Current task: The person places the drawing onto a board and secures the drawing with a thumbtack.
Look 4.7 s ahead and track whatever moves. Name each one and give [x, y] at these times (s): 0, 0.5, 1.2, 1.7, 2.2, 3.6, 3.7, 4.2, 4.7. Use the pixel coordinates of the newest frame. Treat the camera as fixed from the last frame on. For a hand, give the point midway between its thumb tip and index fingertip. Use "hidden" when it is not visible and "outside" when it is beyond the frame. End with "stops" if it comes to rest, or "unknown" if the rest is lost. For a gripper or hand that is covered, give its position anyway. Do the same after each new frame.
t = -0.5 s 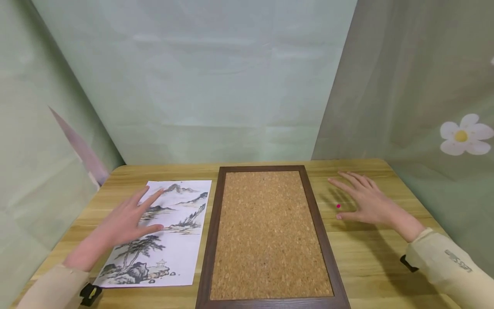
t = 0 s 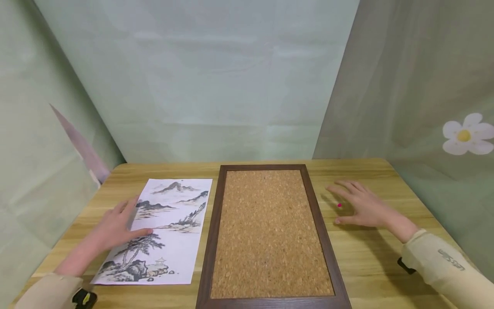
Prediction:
ink landscape drawing on white paper: [161, 228] [157, 229] [160, 229] [162, 219] hidden [163, 206] [163, 206] [160, 207] [158, 207]
pink thumbtack: [340, 205] [340, 205] [340, 205] [340, 205] [339, 204] [286, 207] [281, 207] [265, 203] [256, 198]
left hand: [136, 212] [125, 218] [116, 223] [118, 218] unknown
right hand: [323, 205] [322, 206] [329, 209] [329, 208] [329, 207] [282, 209] [278, 209] [263, 205] [255, 201]

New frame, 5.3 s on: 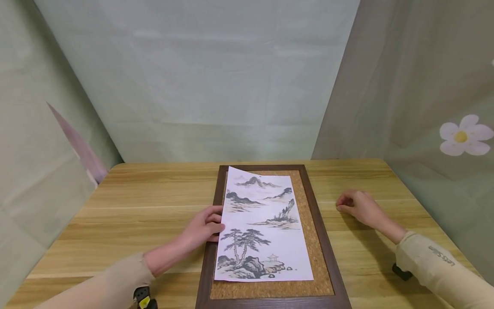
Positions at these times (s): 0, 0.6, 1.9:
pink thumbtack: [337, 207] [330, 201] [308, 178]
right hand: [330, 208] [322, 203] [301, 182]

